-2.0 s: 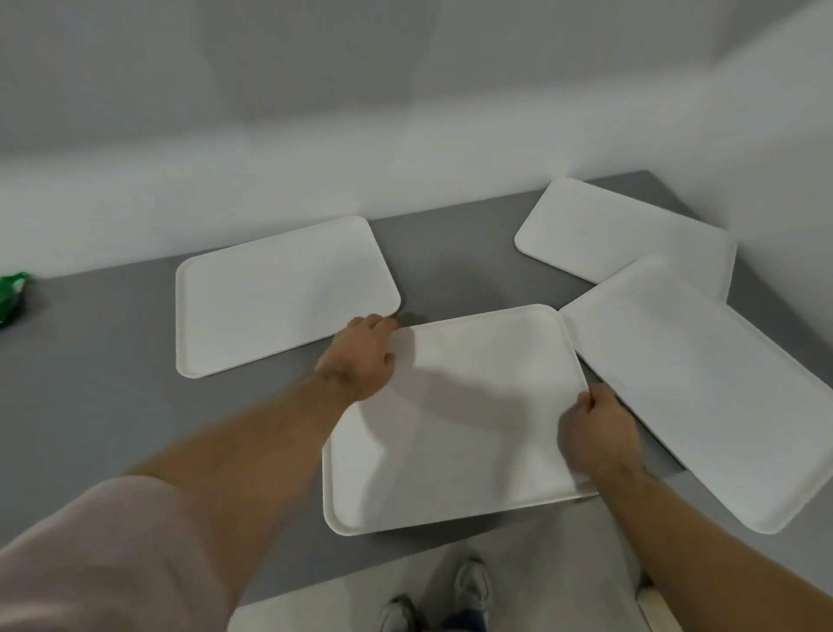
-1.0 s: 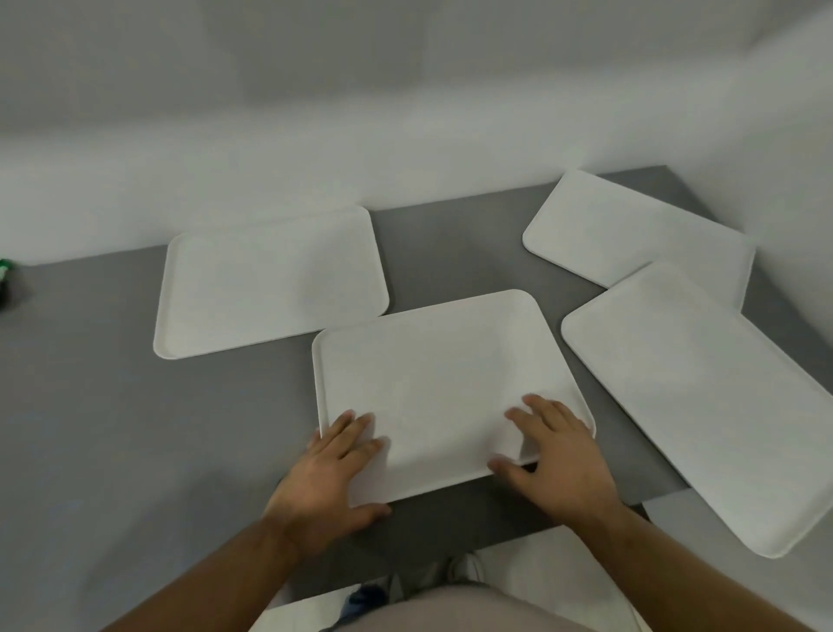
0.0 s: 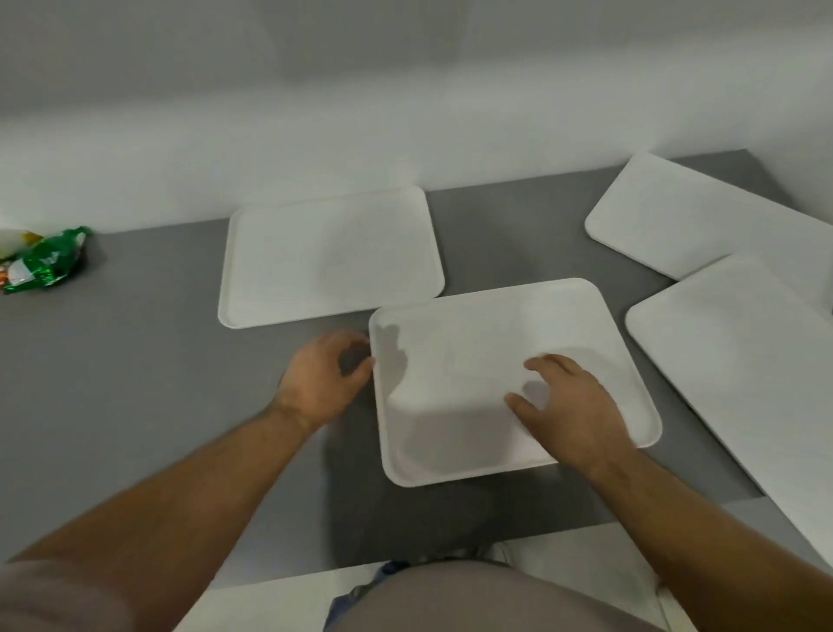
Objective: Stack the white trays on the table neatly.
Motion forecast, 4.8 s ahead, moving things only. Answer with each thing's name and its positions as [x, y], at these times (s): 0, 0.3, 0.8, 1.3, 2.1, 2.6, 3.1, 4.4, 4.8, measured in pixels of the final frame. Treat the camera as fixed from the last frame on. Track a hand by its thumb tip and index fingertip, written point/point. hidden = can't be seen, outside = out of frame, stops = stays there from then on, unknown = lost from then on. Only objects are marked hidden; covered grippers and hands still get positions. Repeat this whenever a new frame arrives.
white rectangular tray: [331, 255] [333, 255] [330, 253] [342, 242] [472, 387] [478, 376] [479, 363] [598, 379] [598, 379]
left hand: [372, 360]/[365, 342] [236, 299]/[220, 292] [216, 285]/[218, 287] [222, 250]/[235, 255] [369, 407]/[354, 430] [383, 406]/[359, 427] [380, 392]/[367, 409] [682, 371]/[667, 341] [700, 367]/[690, 339]
right hand: [506, 391]/[525, 364] [459, 390]/[473, 376] [444, 412]/[459, 398] [454, 338]/[470, 323] [631, 392]/[625, 371] [612, 392]/[630, 356] [600, 390]/[627, 353] outside outside

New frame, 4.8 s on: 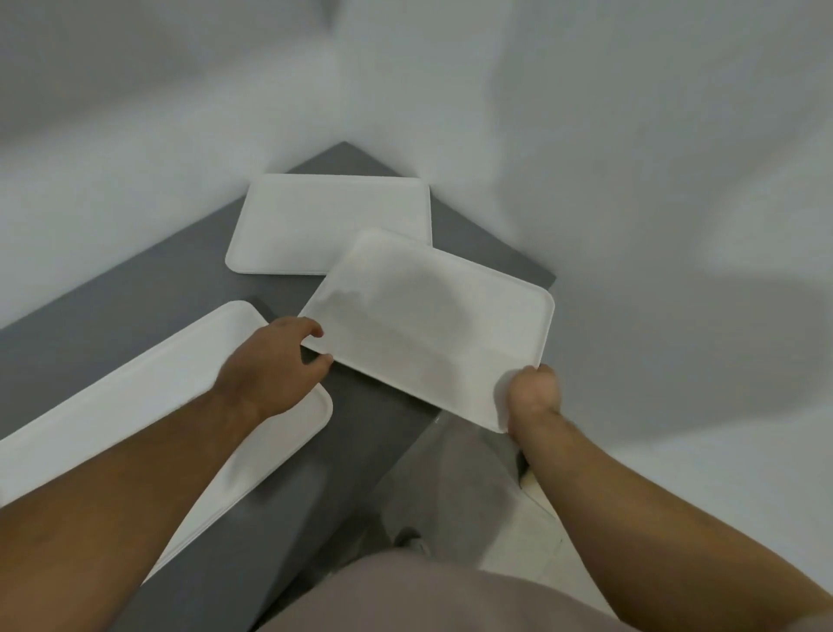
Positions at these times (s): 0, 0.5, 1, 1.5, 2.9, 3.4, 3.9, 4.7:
white rectangular tray: [431, 326] [340, 308] [146, 439] [127, 461] [176, 432] [176, 432] [176, 432] hidden
white rectangular tray: [331, 223] [331, 223] [331, 223] [331, 223] [336, 225] [340, 235] [305, 246] [196, 432]
left hand: [328, 350]/[318, 329] [161, 303]/[217, 321] outside outside/[4, 537] [216, 317]/[202, 323] [243, 289]/[233, 310] [142, 318]/[181, 341] outside
right hand: [521, 375]/[517, 374] [494, 310]/[481, 324] [309, 357]/[290, 351] [294, 367]/[289, 351] [427, 246]/[429, 251] [428, 217]/[427, 222] [418, 225]/[416, 227] [292, 356]/[285, 348]

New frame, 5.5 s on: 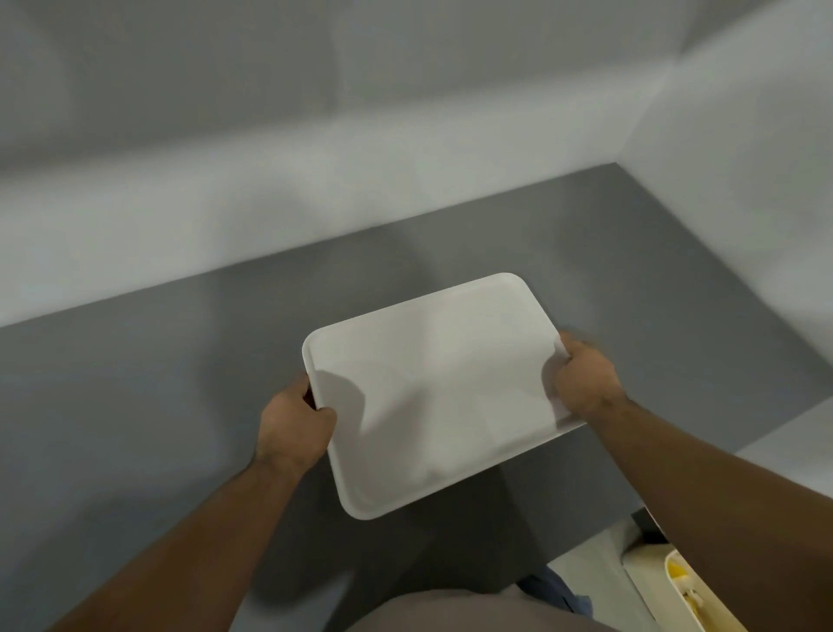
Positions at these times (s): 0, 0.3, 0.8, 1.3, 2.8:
white rectangular tray: [440, 391] [432, 390] [467, 374] [578, 274] [615, 202]
left hand: [323, 416]/[332, 397] [384, 475]/[341, 391] [418, 494]/[403, 416] [544, 369]/[516, 309] [588, 276]/[561, 231]
right hand: [569, 373]/[561, 338] [543, 390]/[548, 352] [516, 448]/[517, 402] [612, 338]/[610, 308] [648, 247]/[643, 231]

